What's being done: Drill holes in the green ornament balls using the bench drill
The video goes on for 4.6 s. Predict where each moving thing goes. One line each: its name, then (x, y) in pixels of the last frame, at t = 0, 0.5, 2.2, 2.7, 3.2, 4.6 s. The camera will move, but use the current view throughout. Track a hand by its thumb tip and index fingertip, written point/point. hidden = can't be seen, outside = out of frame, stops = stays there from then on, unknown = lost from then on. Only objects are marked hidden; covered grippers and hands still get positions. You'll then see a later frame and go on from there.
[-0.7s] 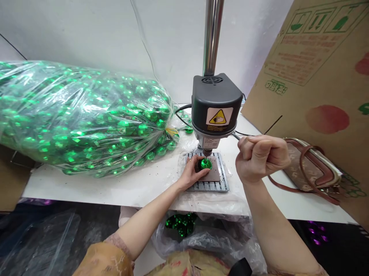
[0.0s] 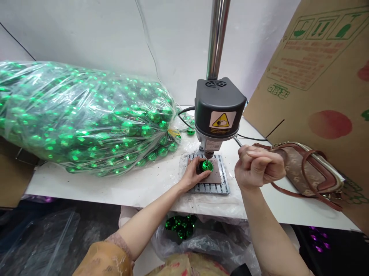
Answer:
drill press feed lever: (239, 143) (239, 144) (241, 125) (242, 126) (243, 125) (247, 117)
green ornament ball: (190, 131) (190, 131) hidden (188, 140) (188, 159) (210, 167)
right hand: (260, 159)/(248, 154) (260, 157)/(246, 156) (257, 98)/(247, 112) (258, 98)/(247, 111) (260, 86)/(248, 103) (273, 67)/(249, 102)

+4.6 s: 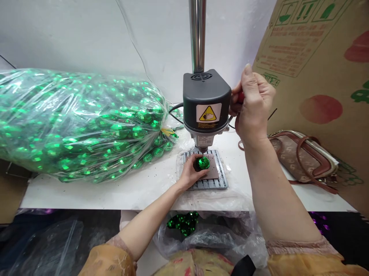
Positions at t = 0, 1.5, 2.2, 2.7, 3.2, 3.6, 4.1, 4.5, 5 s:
drill press feed lever: (235, 109) (229, 136) (229, 128) (229, 128) (228, 127) (229, 128) stops
green ornament ball: hidden hidden hidden hidden hidden (178, 140) (183, 143) (192, 158) (200, 159)
left hand: (209, 170)/(203, 157) (209, 170)/(202, 157) (207, 168)/(198, 157) (198, 236)/(201, 231) (182, 132)/(183, 132) (180, 140)/(181, 136) (188, 143)/(186, 138) (195, 158)/(191, 151) (203, 165)/(197, 153)
right hand: (255, 52)/(237, 93) (244, 142)/(247, 162) (248, 97)/(245, 131) (252, 97)/(248, 131) (251, 98)/(248, 132) (252, 99)/(246, 131) (253, 99)/(247, 130) (255, 99)/(248, 132) (258, 101)/(246, 132)

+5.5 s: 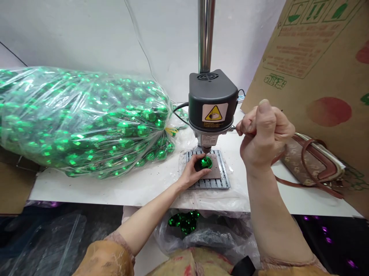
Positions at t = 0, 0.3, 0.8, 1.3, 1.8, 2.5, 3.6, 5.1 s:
drill press feed lever: (236, 128) (235, 130) (234, 133) (234, 135) (235, 129) stops
green ornament ball: (206, 162) (206, 162) (206, 162) (206, 162) (201, 167) hidden hidden hidden
left hand: (211, 169)/(205, 156) (210, 167)/(204, 157) (211, 167)/(204, 157) (211, 167)/(204, 157) (207, 173)/(197, 164) (168, 165)/(159, 155) (187, 137)/(185, 133) (211, 169)/(204, 157)
right hand: (265, 101)/(252, 133) (256, 116)/(252, 145) (251, 133)/(254, 157) (244, 146)/(252, 165) (254, 94)/(254, 125) (256, 96)/(253, 127) (257, 98)/(253, 127) (260, 97)/(253, 127)

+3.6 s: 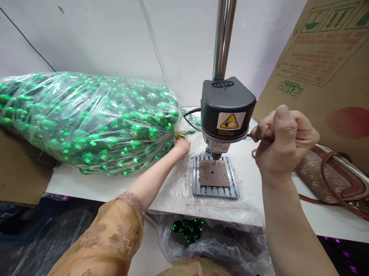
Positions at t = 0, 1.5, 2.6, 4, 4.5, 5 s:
green ornament ball: hidden (183, 139) (183, 139) (183, 139) (183, 138) (199, 158)
left hand: (196, 141)/(193, 137) (219, 176)/(212, 162) (220, 175)/(213, 163) (195, 167)/(201, 164) (190, 143)/(193, 139) (199, 157)/(199, 149)
right hand: (278, 108)/(271, 136) (281, 107)/(272, 136) (265, 149)/(267, 171) (279, 106)/(274, 137) stops

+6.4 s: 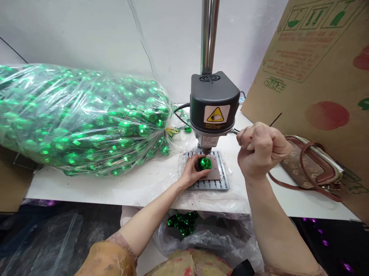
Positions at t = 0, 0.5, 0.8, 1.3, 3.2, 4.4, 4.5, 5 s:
drill press feed lever: (236, 132) (236, 135) (235, 136) (234, 141) (235, 127) (236, 130) (236, 133) (235, 135)
green ornament ball: (188, 129) (188, 129) (188, 129) (188, 129) hidden (205, 164) stops
right hand: (255, 127)/(254, 152) (250, 137)/(254, 159) (247, 144)/(252, 163) (242, 151)/(250, 169) (258, 108)/(254, 136) (259, 116)/(254, 143) (258, 123)/(254, 149) (250, 139)/(253, 162)

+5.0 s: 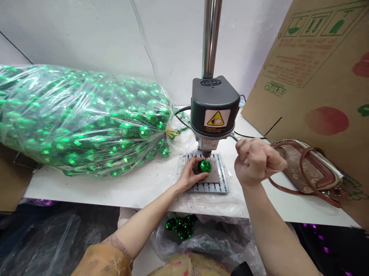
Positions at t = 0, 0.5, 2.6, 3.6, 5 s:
drill press feed lever: (235, 139) (235, 140) (235, 131) (239, 134) (235, 139)
green ornament ball: hidden hidden (187, 142) (201, 162) (205, 166)
left hand: (209, 172)/(204, 161) (209, 173)/(204, 160) (188, 137)/(190, 137) (206, 168)/(201, 158) (211, 175)/(204, 160)
right hand: (250, 143)/(253, 165) (244, 152)/(252, 170) (259, 116)/(256, 141) (262, 118)/(254, 140) (248, 145)/(253, 166)

